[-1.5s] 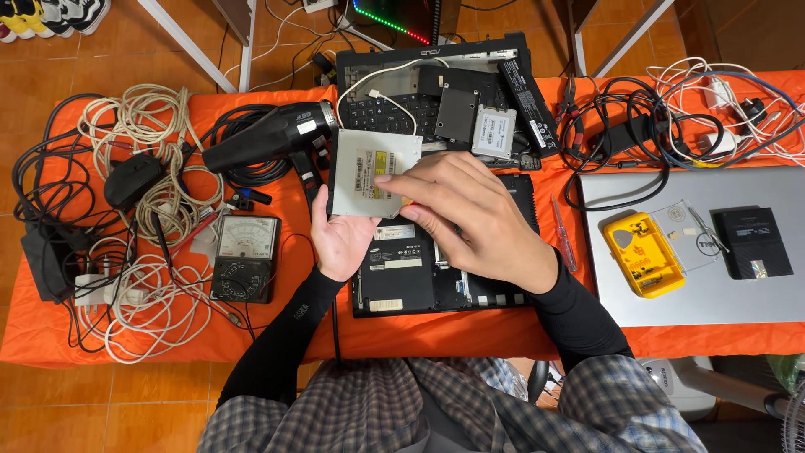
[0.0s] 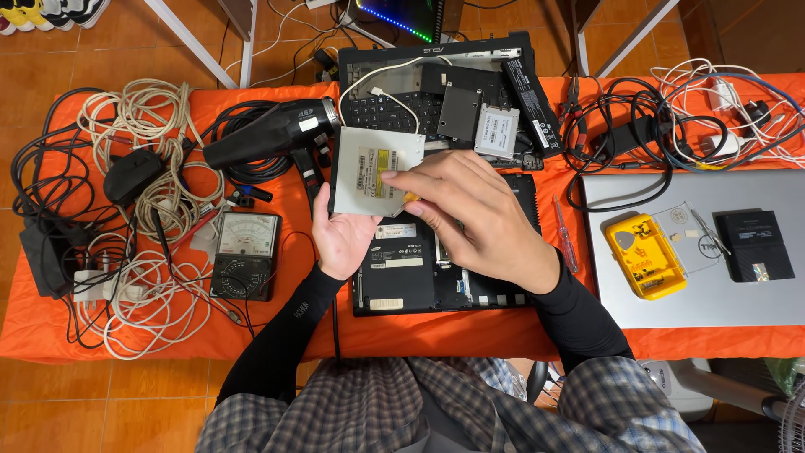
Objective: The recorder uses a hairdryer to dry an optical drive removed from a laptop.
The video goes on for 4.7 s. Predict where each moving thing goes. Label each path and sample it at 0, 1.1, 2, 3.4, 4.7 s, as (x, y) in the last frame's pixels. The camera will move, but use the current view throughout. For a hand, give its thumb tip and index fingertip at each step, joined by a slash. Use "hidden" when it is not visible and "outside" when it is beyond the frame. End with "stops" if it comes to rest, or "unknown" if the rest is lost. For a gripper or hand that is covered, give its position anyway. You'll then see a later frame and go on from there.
right hand: (406, 212)/(392, 180) (404, 212)/(387, 182) (405, 215)/(394, 184) (409, 213)/(394, 180) (415, 199)/(403, 161)

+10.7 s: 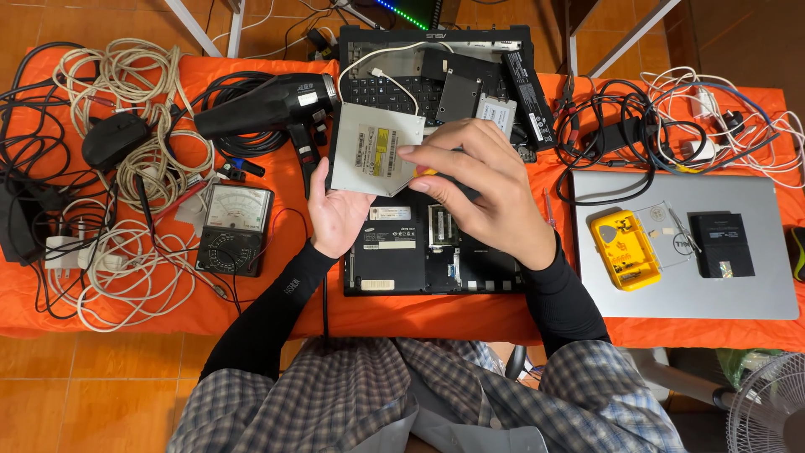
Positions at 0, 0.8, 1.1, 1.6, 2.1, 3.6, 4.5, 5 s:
yellow and red screwdriver: (425, 171) (432, 162) (425, 171) (423, 174) (425, 168) (427, 162) (426, 158) (485, 168)
left hand: (321, 160)/(366, 142) (322, 161)/(368, 144) (322, 161)/(368, 145) (322, 163)/(367, 144) (321, 163)/(366, 143) (321, 166)/(365, 143) (340, 169)/(374, 151) (380, 179)/(385, 162)
right hand: (412, 187)/(407, 153) (419, 177)/(414, 136) (415, 185)/(410, 149) (414, 189)/(412, 153) (417, 180)/(415, 146) (433, 157)/(437, 129) (427, 155)/(431, 126) (505, 166)/(515, 150)

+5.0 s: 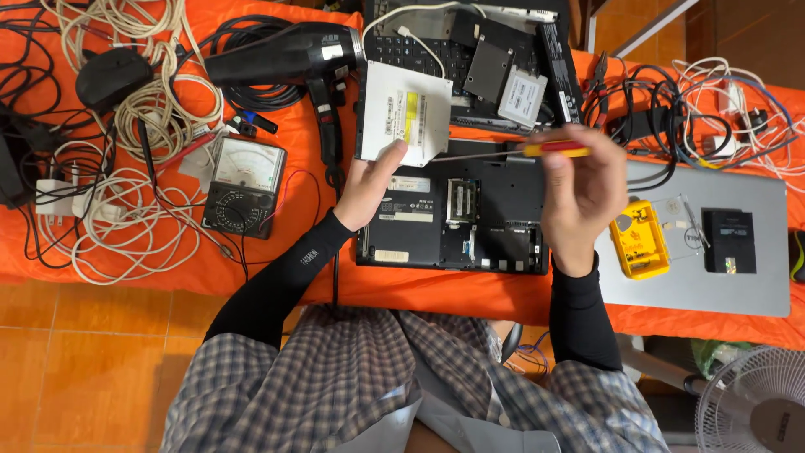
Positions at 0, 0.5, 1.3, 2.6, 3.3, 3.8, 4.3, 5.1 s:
silver optical drive with yellow label: (404, 115) (411, 125) (414, 130) (399, 106) (377, 96) (376, 98) (375, 99) (368, 116)
yellow and red screwdriver: (526, 151) (545, 168) (525, 178) (477, 180) (478, 179) (481, 178) (477, 177) (467, 176)
left hand: (398, 146)/(404, 127) (407, 157)/(412, 142) (408, 164)/(413, 148) (390, 139)/(401, 127) (371, 127)/(375, 110) (370, 129)/(376, 115) (368, 130)/(373, 120) (357, 133)/(363, 120)
right hand: (549, 152)/(564, 136) (581, 166)/(597, 152) (558, 178)/(576, 166) (507, 177)/(519, 163) (511, 167)/(514, 163) (512, 165)/(515, 163) (503, 166)/(508, 163) (494, 161)/(501, 163)

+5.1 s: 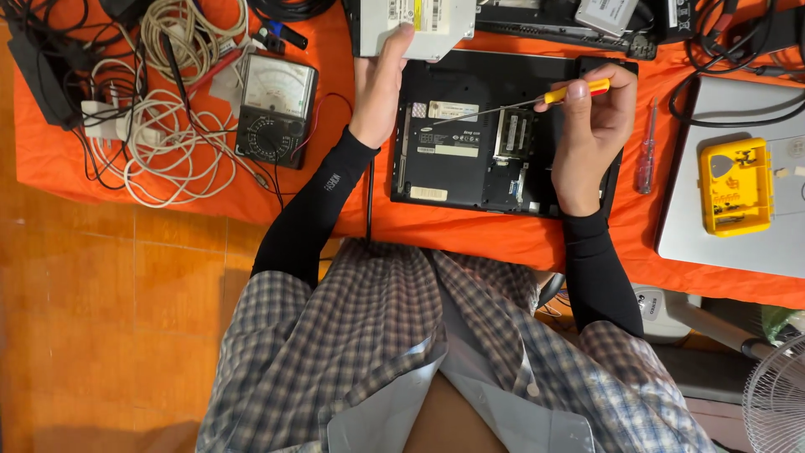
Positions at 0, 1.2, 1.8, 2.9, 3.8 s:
silver optical drive with yellow label: (415, 18) (419, 21) outside outside outside
yellow and red screwdriver: (536, 102) (514, 106) (700, 130) outside (786, 264)
left hand: (399, 42)/(409, 23) (407, 47)/(417, 32) (421, 32)/outside (446, 38)/(450, 3) (407, 40)/(435, 3)
right hand: (577, 82)/(585, 85) (550, 88)/(560, 86) (763, 134)/(774, 129) outside (796, 249)/(795, 269)

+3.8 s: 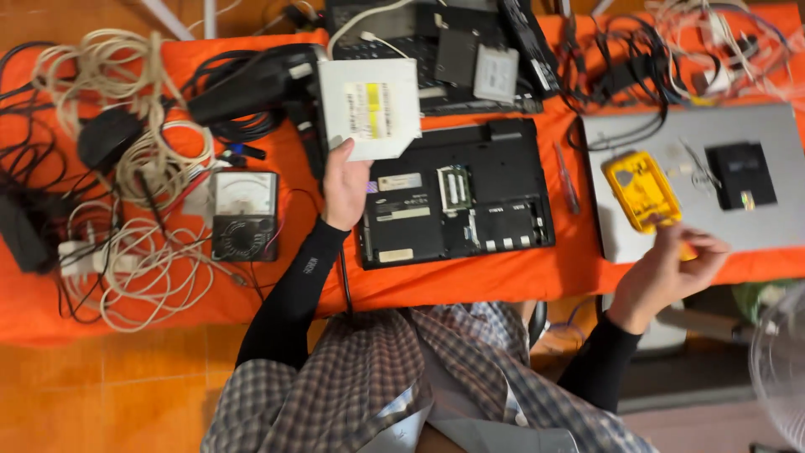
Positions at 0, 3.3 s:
silver optical drive with yellow label: (370, 108) (381, 92)
yellow and red screwdriver: (674, 239) (567, 175)
left hand: (346, 145)/(362, 118) (334, 120)/(372, 95)

